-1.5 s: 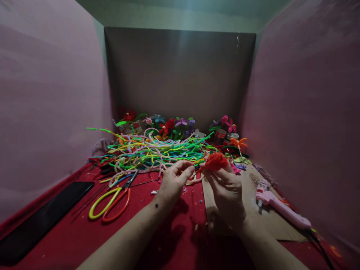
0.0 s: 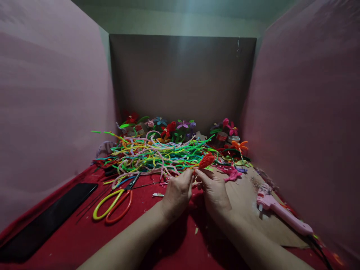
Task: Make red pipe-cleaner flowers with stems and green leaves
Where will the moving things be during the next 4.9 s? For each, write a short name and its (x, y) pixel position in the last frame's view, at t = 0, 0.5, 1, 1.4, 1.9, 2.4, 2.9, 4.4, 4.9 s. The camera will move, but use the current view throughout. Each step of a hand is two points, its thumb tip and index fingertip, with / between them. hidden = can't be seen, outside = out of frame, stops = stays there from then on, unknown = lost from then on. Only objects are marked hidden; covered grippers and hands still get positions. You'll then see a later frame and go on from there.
red pipe-cleaner flower: (205, 163) (199, 160) (197, 161) (199, 160) (200, 162) (198, 161) stops
left hand: (194, 177)/(197, 182) (193, 171)/(189, 178) (190, 175)/(193, 177) (192, 175)/(196, 175) (191, 179)/(193, 183) (190, 176)/(192, 182) (195, 173)/(191, 180) (194, 175)/(193, 181) (192, 173)/(190, 180)
right hand: (197, 170)/(195, 170) (191, 170)/(190, 170) (191, 174)/(186, 171) (192, 173)/(188, 172) (192, 172)/(189, 172) (191, 173)/(187, 174) (192, 172)/(191, 176) stops

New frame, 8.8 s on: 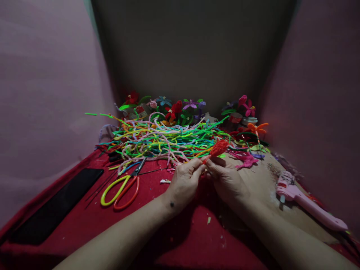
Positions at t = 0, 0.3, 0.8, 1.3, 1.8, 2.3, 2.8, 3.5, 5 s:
red pipe-cleaner flower: (217, 150) (217, 149) (214, 146) (216, 147) (215, 147) (211, 144) (212, 145) (214, 145) (220, 149)
left hand: (205, 167)/(206, 176) (206, 167)/(205, 176) (206, 161)/(203, 169) (206, 164)/(205, 172) (206, 168)/(208, 168) (204, 161)/(205, 169) (205, 161)/(204, 169) (209, 164)/(206, 165) (208, 167)/(209, 171)

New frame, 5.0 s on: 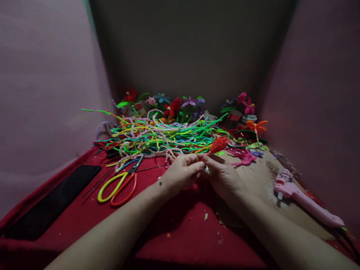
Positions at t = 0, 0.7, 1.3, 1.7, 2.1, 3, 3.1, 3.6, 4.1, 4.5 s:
red pipe-cleaner flower: (217, 146) (213, 144) (213, 142) (211, 142) (213, 142) (213, 146) (212, 145) (214, 142) (216, 145) (212, 143)
left hand: (205, 164)/(207, 168) (201, 160)/(204, 168) (205, 160)/(202, 168) (203, 161)/(203, 169) (205, 164)/(203, 171) (197, 166)/(200, 167) (198, 163)/(199, 168) (203, 160)/(203, 163) (201, 163)/(202, 168) (202, 159)/(202, 166)

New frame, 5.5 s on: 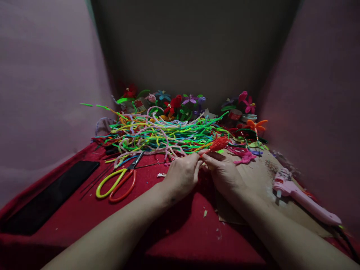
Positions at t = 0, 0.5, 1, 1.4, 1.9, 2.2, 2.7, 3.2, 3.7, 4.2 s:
red pipe-cleaner flower: (217, 145) (213, 144) (213, 140) (213, 140) (213, 141) (212, 140) (212, 138) (213, 139) stops

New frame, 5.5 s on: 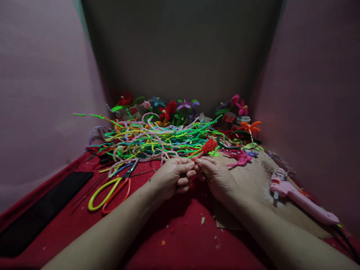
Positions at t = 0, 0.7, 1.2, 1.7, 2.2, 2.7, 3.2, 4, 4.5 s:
left hand: (197, 164)/(196, 169) (201, 179)/(199, 171) (199, 190)/(203, 172) (203, 168)/(196, 162) (191, 165)/(192, 171) (195, 162)/(195, 167) (199, 168)/(197, 171) (191, 165)/(193, 169) (196, 161)/(191, 169)

